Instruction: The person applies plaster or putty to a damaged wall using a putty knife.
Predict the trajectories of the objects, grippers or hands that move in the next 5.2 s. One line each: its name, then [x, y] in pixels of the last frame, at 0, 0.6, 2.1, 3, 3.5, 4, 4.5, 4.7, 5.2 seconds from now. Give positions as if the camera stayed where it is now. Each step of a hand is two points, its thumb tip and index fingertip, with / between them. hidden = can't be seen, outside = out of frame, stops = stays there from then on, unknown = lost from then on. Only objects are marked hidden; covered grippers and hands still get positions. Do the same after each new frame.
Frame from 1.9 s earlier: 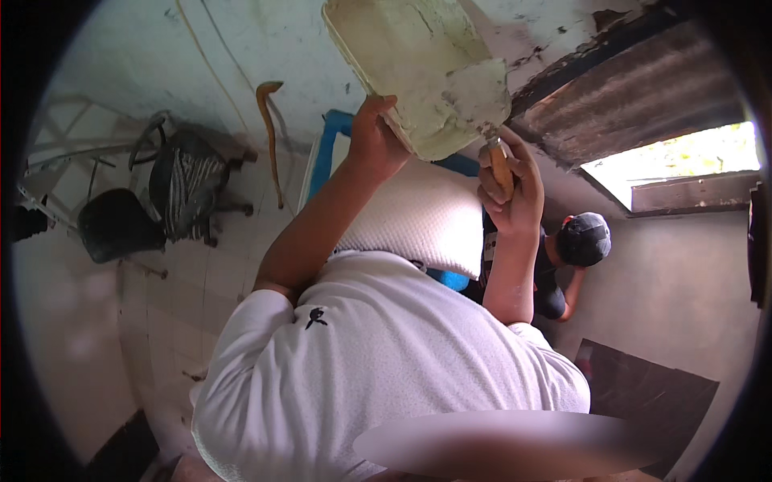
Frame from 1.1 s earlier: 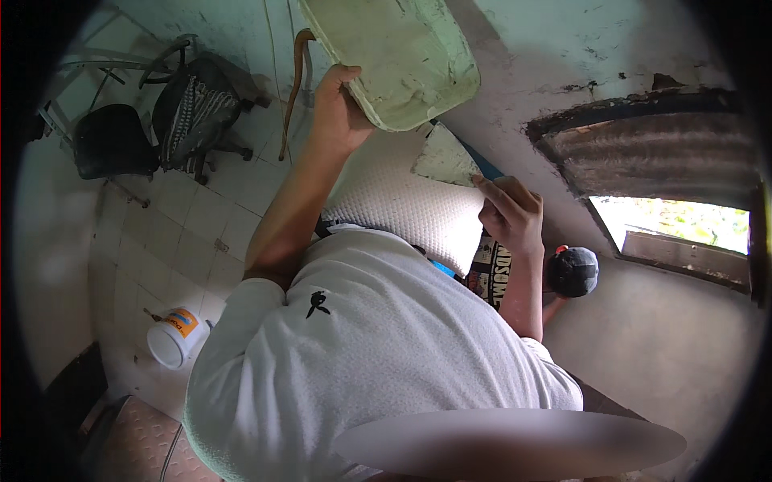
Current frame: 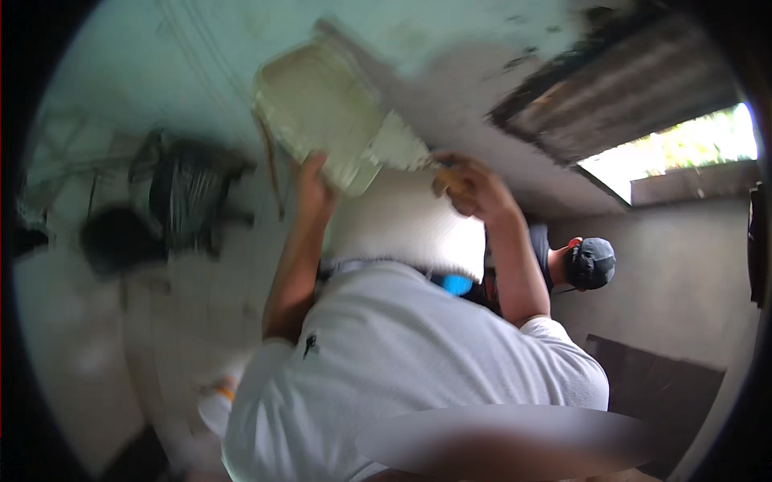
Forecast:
rectangular plastic putty tub: [322, 114] [339, 141] [322, 152] stops
putty knife with wooden handle: [422, 159] [583, 34] [620, 10] [634, 16] [636, 11] [623, 9] [608, 47] [624, 46] [593, 20]
left hand: [326, 167]/[321, 149] [327, 173]/[332, 153] [307, 189]/[313, 165] [313, 193]/[317, 166] unknown
right hand: [455, 168]/[433, 157] [566, 53]/[585, 37] [637, 46]/[633, 20] [649, 55]/[645, 27] [651, 50]/[647, 21] [638, 50]/[634, 22] [613, 83]/[615, 58] [615, 77]/[624, 56] [579, 44]/[592, 28]

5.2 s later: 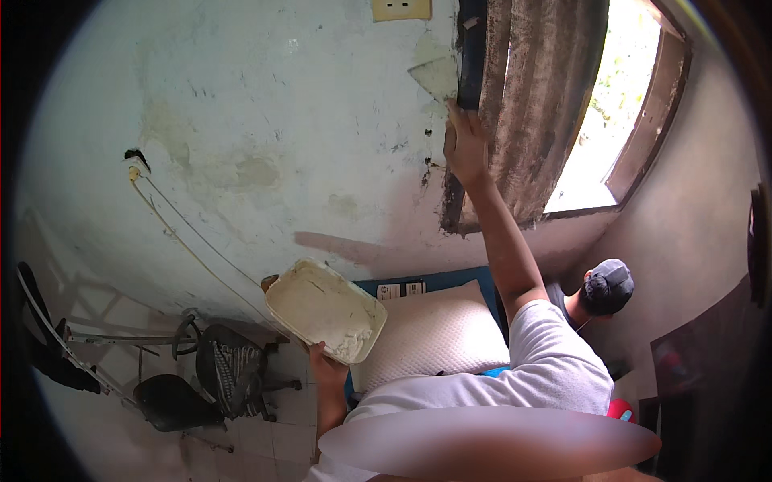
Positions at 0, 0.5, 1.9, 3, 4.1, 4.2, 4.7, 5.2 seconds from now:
rectangular plastic putty tub: [326, 311] [319, 297] [241, 331] [258, 343] [291, 338] [292, 338] [297, 330] [299, 330]
putty knife with wooden handle: [448, 95] [406, 219] [335, 327] [315, 351] [464, 89] [464, 95] [464, 91] [460, 111]
left hand: [321, 344]/[324, 321] [309, 334]/[314, 310] [228, 352]/[232, 324] [256, 362]/[265, 350] [292, 364]/[292, 350] [293, 362]/[295, 348] [297, 355]/[296, 343] [299, 356]/[299, 343]
right hand: [453, 125]/[451, 103] [427, 238]/[414, 217] [347, 339]/[343, 328] [330, 350]/[325, 347] [478, 112]/[470, 98] [477, 118]/[469, 104] [473, 114]/[468, 100] [469, 133]/[463, 119]

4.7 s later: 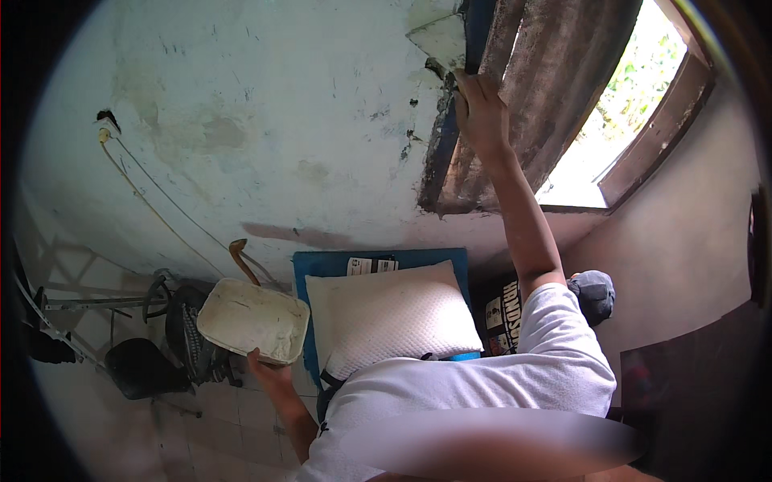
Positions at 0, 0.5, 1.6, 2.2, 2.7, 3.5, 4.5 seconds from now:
rectangular plastic putty tub: [253, 321] [256, 320] [259, 318] [259, 316] [269, 272] [257, 287] [287, 293]
putty knife with wooden handle: [454, 64] [445, 87] [434, 100] [423, 124] [386, 195] [357, 250] [346, 306]
left hand: [254, 349]/[253, 333] [255, 349]/[257, 332] [261, 347]/[262, 327] [260, 346]/[261, 324] [264, 313]/[271, 285] [251, 319]/[242, 289] [293, 311]/[278, 296]
right hand: [460, 92]/[457, 74] [453, 114]/[448, 97] [442, 128]/[438, 111] [423, 150]/[426, 127] [409, 213]/[390, 193] [374, 258]/[361, 249] [359, 304]/[353, 299]

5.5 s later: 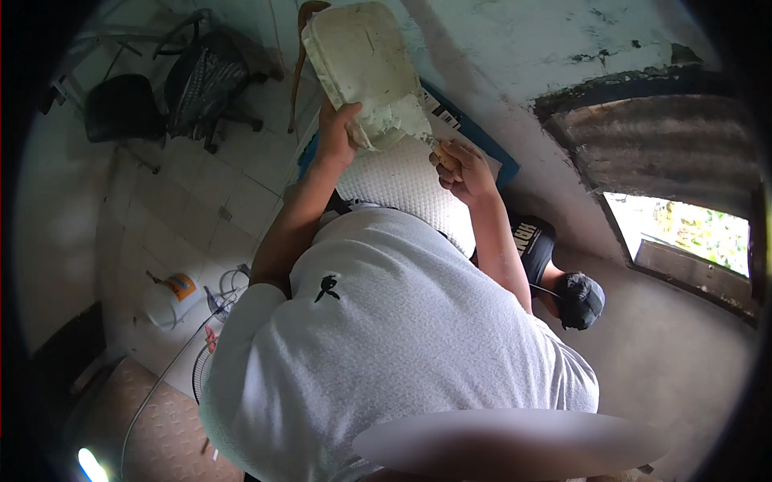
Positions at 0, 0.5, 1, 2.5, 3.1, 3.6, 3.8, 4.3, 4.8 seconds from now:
rectangular plastic putty tub: [364, 72] [371, 89] [369, 87] [377, 92] [354, 88] [329, 64] [322, 53] [320, 46] [333, 49]
putty knife with wooden handle: [426, 137] [538, 96] [673, 75] [654, 74] [671, 61] [694, 67] [697, 70] [695, 72] [686, 51]
left hand: [358, 105]/[352, 80] [344, 119]/[353, 98] [340, 120]/[347, 97] [347, 121]/[358, 98] [318, 117]/[339, 97] [288, 85]/[312, 72] [276, 68]/[306, 55] [275, 56]/[307, 49] [285, 57]/[321, 52]
right hand: [447, 141]/[436, 143] [540, 121]/[542, 99] [670, 106]/[677, 84] [640, 90]/[656, 79] [654, 55]/[683, 71] [676, 40]/[696, 72] [681, 46]/[701, 84] [689, 51]/[693, 71] [669, 33]/[688, 55]

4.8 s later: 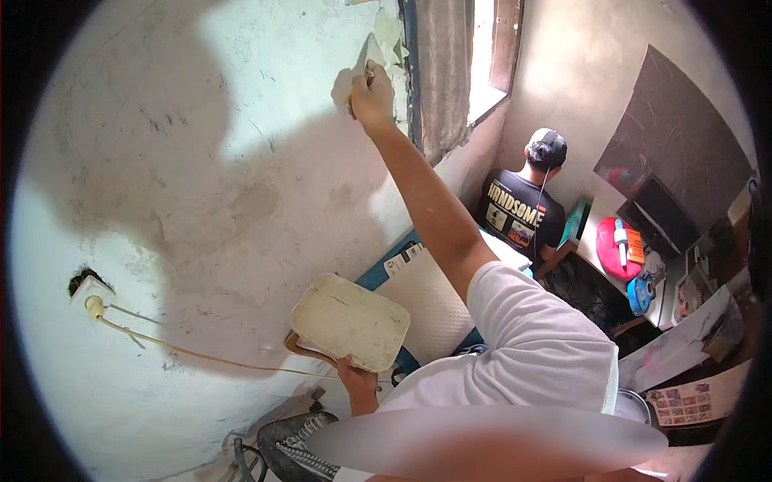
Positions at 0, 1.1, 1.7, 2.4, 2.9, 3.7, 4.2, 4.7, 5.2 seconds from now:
rectangular plastic putty tub: [350, 323] [371, 314] [366, 309] [370, 305] stops
putty knife with wooden handle: [368, 65] [420, 90] [408, 91] [421, 95] [418, 94] [418, 93] [435, 61] [425, 56] [424, 55]
left hand: [350, 358]/[346, 334] [382, 348]/[368, 329] [380, 343]/[366, 324] [382, 338]/[366, 320] [383, 342]/[368, 322] stops
right hand: [359, 77]/[368, 63] [422, 98]/[418, 96] [408, 98]/[406, 97] [420, 110]/[418, 102] [414, 108]/[414, 103] [420, 104]/[415, 95] [451, 67]/[438, 49] [435, 59]/[426, 45] [434, 55]/[421, 42]

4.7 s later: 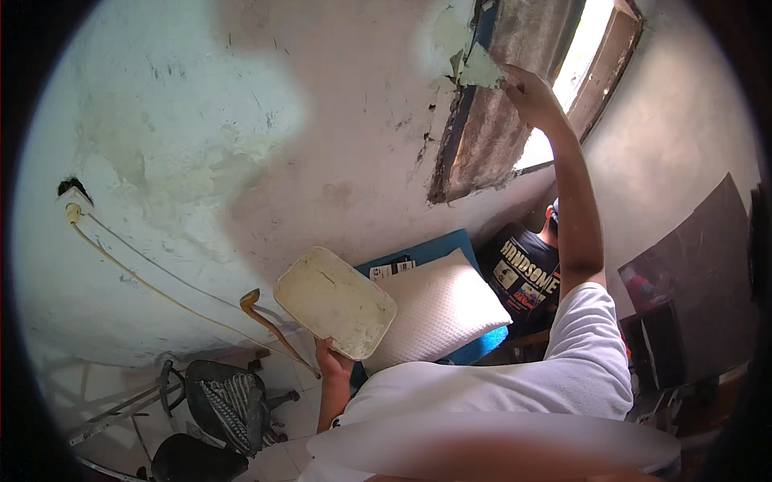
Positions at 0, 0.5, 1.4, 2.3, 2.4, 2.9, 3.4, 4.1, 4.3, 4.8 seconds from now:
rectangular plastic putty tub: [335, 304] [334, 305] [330, 302] [314, 277] [310, 284] [305, 305] [311, 310] [318, 308] [306, 300] [326, 290]
putty knife with wooden handle: [497, 77] [497, 75] [505, 81] [392, 300] [395, 301] [394, 268] [372, 303] [377, 333] [383, 321] [425, 187]
left hand: [331, 340]/[328, 314] [328, 339]/[328, 317] [323, 336]/[325, 312] [289, 302]/[290, 265] [287, 309]/[286, 271] [295, 333]/[279, 298] [313, 331]/[291, 305] [329, 325]/[307, 308] [321, 326]/[298, 308] [329, 322]/[310, 300]
right hand: [507, 85]/[504, 66] [507, 79]/[500, 60] [512, 97]/[507, 77] [415, 303]/[395, 303] [419, 302]/[397, 304] [410, 274]/[393, 257] [387, 299]/[365, 291] [382, 329]/[372, 322] [396, 318]/[380, 311] [424, 204]/[429, 181]

